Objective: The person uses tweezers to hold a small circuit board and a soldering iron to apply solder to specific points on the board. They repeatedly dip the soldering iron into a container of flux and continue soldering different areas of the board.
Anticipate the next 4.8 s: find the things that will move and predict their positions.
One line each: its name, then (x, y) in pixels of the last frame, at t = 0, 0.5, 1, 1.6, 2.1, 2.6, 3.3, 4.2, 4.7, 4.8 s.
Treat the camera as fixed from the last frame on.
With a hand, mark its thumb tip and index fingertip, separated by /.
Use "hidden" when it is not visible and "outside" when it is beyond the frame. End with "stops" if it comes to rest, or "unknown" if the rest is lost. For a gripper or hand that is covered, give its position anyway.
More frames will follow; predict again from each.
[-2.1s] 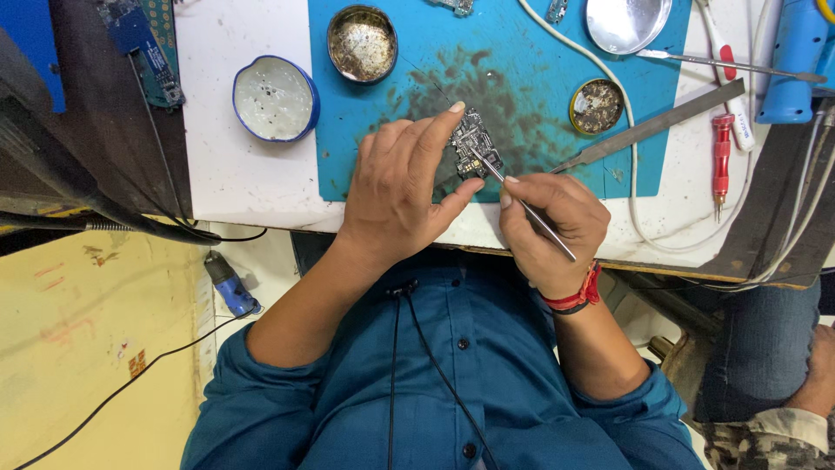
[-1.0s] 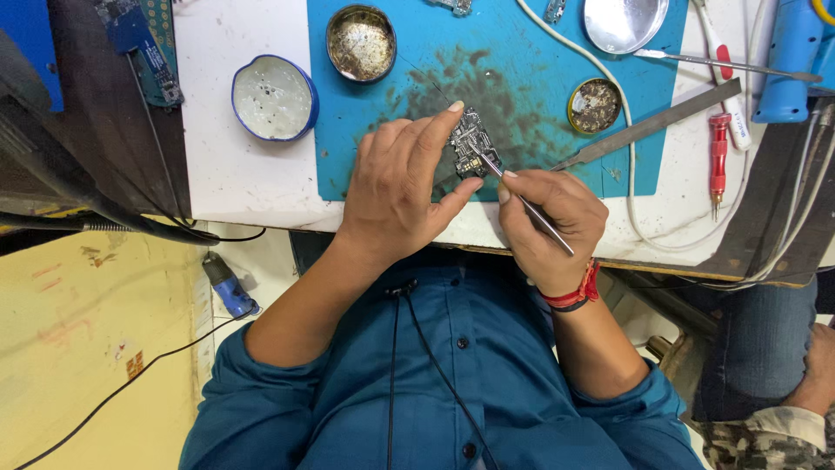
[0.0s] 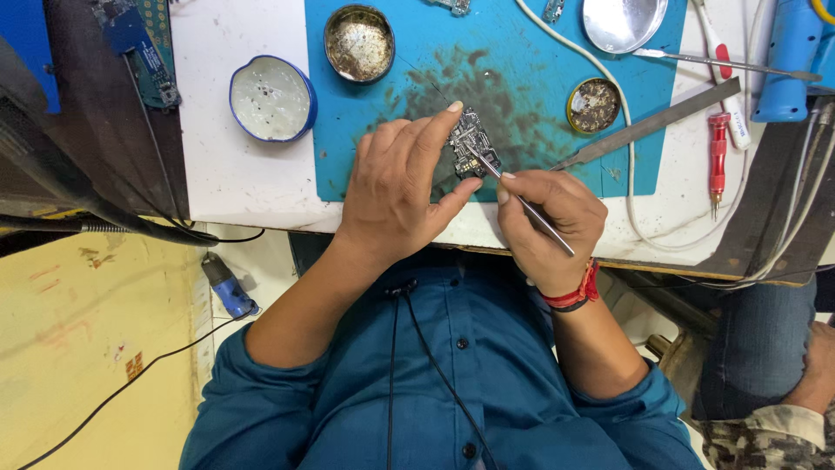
metal tweezers: (523, 202) (522, 202) (526, 203) (497, 239) (404, 157) (374, 147) (392, 157) stops
green soldering iron: hidden hidden hidden outside outside outside (531, 229) (525, 224) stops
left hand: (475, 185)/(452, 103) (475, 185)/(452, 103) (474, 185)/(450, 102) (448, 211)/(481, 194) (433, 161)/(432, 146) (413, 150)/(402, 133) (426, 149)/(419, 145) stops
right hand: (504, 191)/(508, 179) (506, 190)/(509, 176) (512, 191)/(514, 179) (493, 237)/(498, 227) outside outside (510, 207)/(521, 197) (498, 210)/(512, 203) stops

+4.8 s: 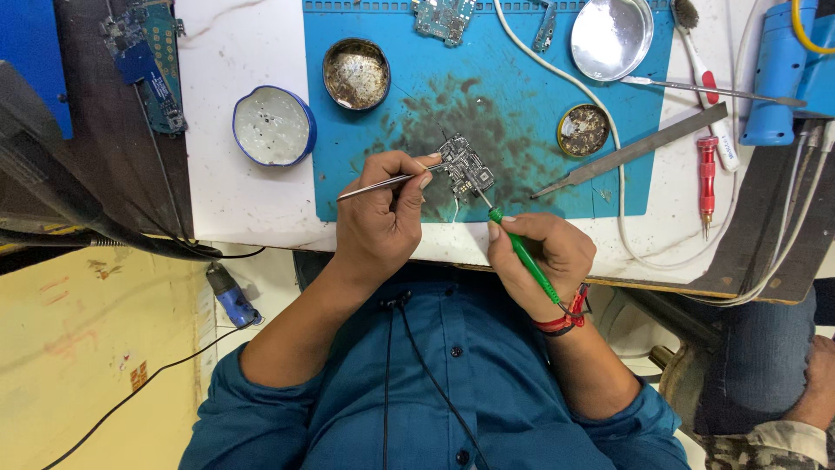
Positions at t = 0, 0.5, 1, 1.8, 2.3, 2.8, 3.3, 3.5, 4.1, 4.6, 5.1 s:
metal tweezers: (391, 181) (393, 181) (391, 181) (392, 181) (393, 181) (393, 181) (392, 178) (390, 178) (373, 177) (346, 176) (342, 179)
green soldering iron: (514, 244) (512, 246) (515, 242) (513, 245) (518, 244) (514, 245) (533, 243) (510, 206) (508, 188) (494, 188) (482, 195)
left hand: (425, 172)/(417, 169) (425, 172)/(419, 168) (424, 173)/(418, 168) (425, 172)/(418, 166) (426, 173)/(418, 167) (425, 172)/(419, 168) (426, 170)/(418, 164) (424, 171)/(417, 167) (414, 171)/(400, 157) (379, 169)/(364, 152) (375, 171)/(359, 154)
right hand: (494, 226)/(508, 222) (491, 228)/(505, 223) (495, 224)/(507, 217) (494, 225)/(506, 220) (495, 223)/(510, 219) (493, 226)/(504, 222) (503, 217)/(507, 201) (470, 211)/(499, 163) (470, 174)/(496, 130) (457, 183)/(489, 132) (447, 199)/(468, 141)

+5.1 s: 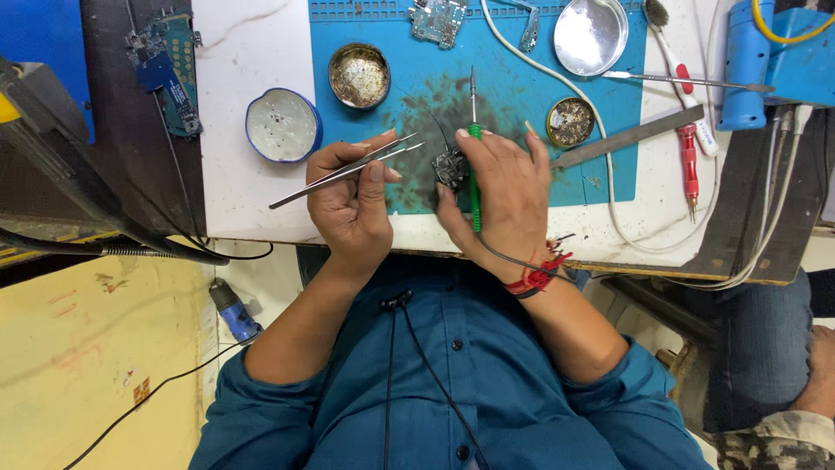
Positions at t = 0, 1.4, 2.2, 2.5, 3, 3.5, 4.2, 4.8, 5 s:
small black circuit board: (451, 167) (474, 160) stops
metal tweezers: (346, 172) (399, 182) (403, 192) stops
green soldering iron: (475, 174) (632, 244) (511, 235) stops
left hand: (376, 165)/(362, 150) (432, 175)/(432, 164) (436, 183)/(437, 170) stops
right hand: (444, 191)/(461, 134) (620, 211)/(624, 221) (491, 216)/(504, 213) stops

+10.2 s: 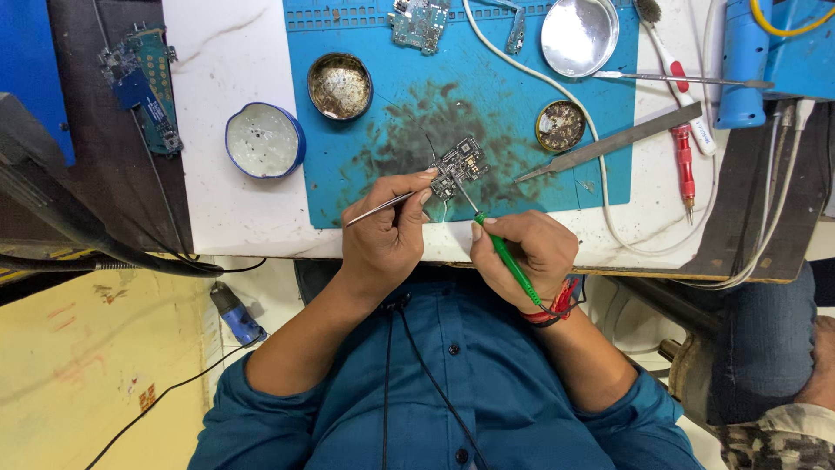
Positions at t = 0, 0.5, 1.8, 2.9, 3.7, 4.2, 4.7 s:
metal tweezers: (393, 202) (393, 202) (391, 202) (379, 178) (372, 201) (392, 201) (393, 199)
green soldering iron: (500, 245) (501, 245) (502, 245) (501, 233) (523, 209) (509, 243) (509, 242)
left hand: (423, 191)/(424, 179) (423, 191)/(425, 176) (423, 190)/(424, 178) (400, 168)/(409, 174) (401, 189)/(408, 157) (423, 193)/(421, 175) (420, 190)/(421, 178)
right hand: (479, 227)/(491, 223) (479, 224)/(492, 223) (480, 224)/(494, 223) (477, 209)/(483, 186) (500, 200)/(524, 163) (488, 222)/(503, 217) (486, 220)/(500, 218)

